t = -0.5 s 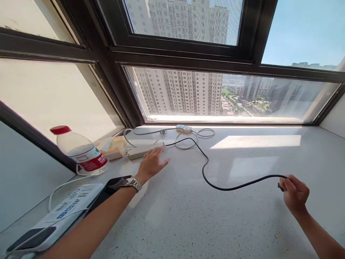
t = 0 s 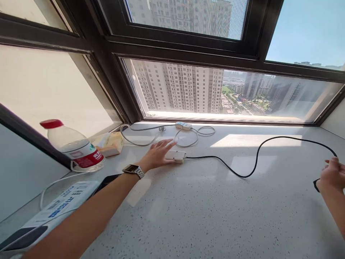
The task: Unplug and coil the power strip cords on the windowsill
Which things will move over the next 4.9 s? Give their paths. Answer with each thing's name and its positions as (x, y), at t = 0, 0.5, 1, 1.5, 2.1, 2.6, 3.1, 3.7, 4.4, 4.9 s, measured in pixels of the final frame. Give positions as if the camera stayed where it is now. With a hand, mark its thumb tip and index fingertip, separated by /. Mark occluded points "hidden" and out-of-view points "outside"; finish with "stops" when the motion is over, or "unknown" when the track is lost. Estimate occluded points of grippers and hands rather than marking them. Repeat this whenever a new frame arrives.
yellowed power strip with black cord: (170, 157) (224, 166) (233, 164) (235, 169) (232, 175) (233, 175) (265, 154) (260, 158) (257, 158) (255, 158)
left hand: (174, 162)/(176, 147) (220, 154)/(216, 152) (206, 169)/(209, 162) (187, 173)/(184, 169) (171, 171)/(183, 177) (150, 162)/(165, 163) (170, 164)/(184, 173) (163, 163)/(159, 169) (201, 198)/(191, 209) (213, 211)/(210, 202)
right hand: (334, 157)/(326, 163) (247, 161)/(247, 171) (232, 154)/(229, 164) (225, 169)/(224, 176) (205, 188)/(209, 188) (210, 189)/(207, 179) (212, 186)/(214, 166) (224, 173)/(233, 179) (210, 208)/(211, 212) (209, 253)/(207, 235)

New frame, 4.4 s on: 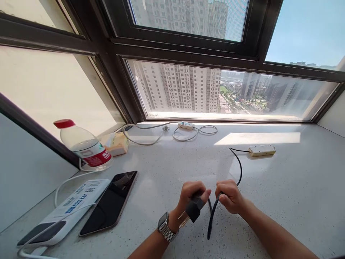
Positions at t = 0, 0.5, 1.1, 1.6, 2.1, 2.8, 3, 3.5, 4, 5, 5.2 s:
yellowed power strip with black cord: (262, 151) (261, 151) (260, 152) (249, 161) (249, 167) (239, 166) (239, 166) (239, 167) (222, 170) (235, 216) (237, 220)
left hand: (210, 190)/(201, 200) (221, 201)/(219, 194) (219, 189)/(223, 192) (141, 128)/(144, 147) (207, 154)/(192, 160) (229, 185)/(225, 189) (234, 188)/(231, 191) (234, 173)/(235, 168) (220, 152)/(218, 164) (223, 153)/(224, 162) (230, 161)/(229, 173)
right hand: (221, 196)/(219, 202) (226, 232)/(220, 220) (224, 200)/(217, 176) (219, 171)/(223, 176) (238, 185)/(234, 192) (254, 177)/(248, 191) (255, 172)/(250, 186) (252, 183)/(242, 168) (216, 182)/(219, 163) (225, 171)/(212, 185) (224, 173)/(214, 187)

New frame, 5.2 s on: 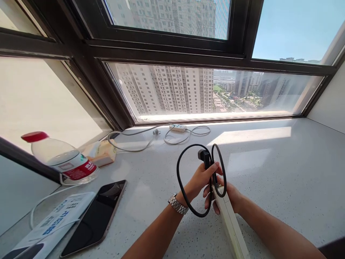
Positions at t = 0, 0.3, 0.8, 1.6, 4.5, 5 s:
yellowed power strip with black cord: (230, 222) (230, 218) (235, 209) (238, 186) (292, 161) (292, 161)
left hand: (221, 162)/(221, 173) (212, 158)/(217, 161) (201, 146)/(203, 155) (211, 161)/(212, 169) (202, 176)/(199, 183) (162, 147)/(153, 146)
right hand: (215, 175)/(206, 189) (219, 171)/(216, 174) (219, 172)/(220, 172) (236, 156)/(237, 160) unknown

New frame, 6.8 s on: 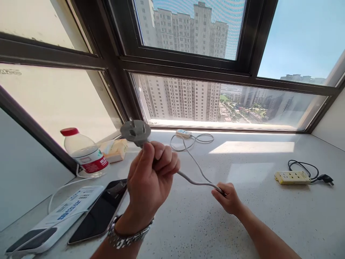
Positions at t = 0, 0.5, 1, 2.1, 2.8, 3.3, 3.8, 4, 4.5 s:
white power strip with gray cord: (184, 134) (184, 133) (183, 134) (185, 134) (187, 140) (212, 156) (218, 157) stops
right hand: (213, 190)/(221, 199) (243, 169)/(250, 180) (234, 181)/(237, 186) (249, 181)/(240, 190) (225, 183)/(236, 191) (230, 170)/(236, 175) (227, 162)/(233, 169) (228, 161)/(234, 167) (233, 148)/(234, 159)

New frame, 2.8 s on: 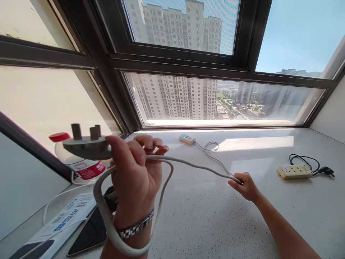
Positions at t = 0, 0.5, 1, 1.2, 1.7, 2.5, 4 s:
white power strip with gray cord: (187, 140) (212, 154) (218, 155) (221, 155) (220, 155) (220, 160) (230, 164)
right hand: (228, 181)/(239, 188) (231, 167)/(238, 172) (228, 160)/(234, 166) (229, 158)/(236, 165) (234, 146)/(235, 156) (254, 196)/(282, 198) (211, 258)/(218, 244)

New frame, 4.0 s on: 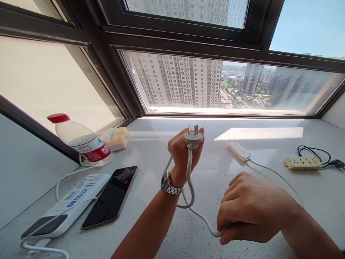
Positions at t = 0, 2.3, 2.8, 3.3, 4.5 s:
white power strip with gray cord: (239, 151) (239, 137) (282, 144) (251, 150) (238, 180)
right hand: (218, 245)/(225, 231) (238, 145)/(242, 147) (251, 132)/(263, 145) (236, 208)/(266, 204) (234, 147)/(241, 166)

